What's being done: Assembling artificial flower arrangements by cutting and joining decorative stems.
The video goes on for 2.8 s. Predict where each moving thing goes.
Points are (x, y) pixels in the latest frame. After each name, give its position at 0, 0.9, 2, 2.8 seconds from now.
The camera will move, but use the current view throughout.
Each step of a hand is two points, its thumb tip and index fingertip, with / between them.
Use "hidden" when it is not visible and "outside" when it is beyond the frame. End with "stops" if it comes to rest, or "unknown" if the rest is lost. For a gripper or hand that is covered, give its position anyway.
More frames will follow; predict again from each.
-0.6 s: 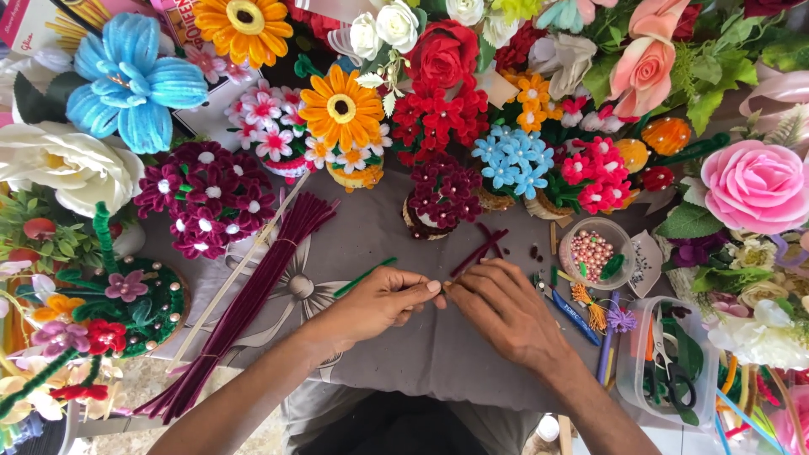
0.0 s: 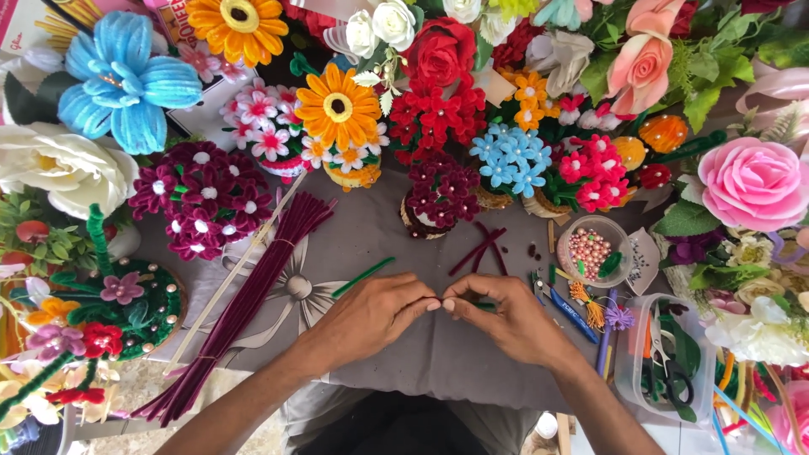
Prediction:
small pot of maroon pipe-cleaner flowers: (440, 198) (440, 198) (437, 228) (438, 211)
left hand: (430, 298)/(427, 313) (433, 289)/(441, 280) (456, 254)/(416, 203) (425, 247)/(409, 204)
right hand: (449, 304)/(441, 309) (439, 310)/(436, 318) (428, 274)/(455, 214) (424, 246)/(442, 198)

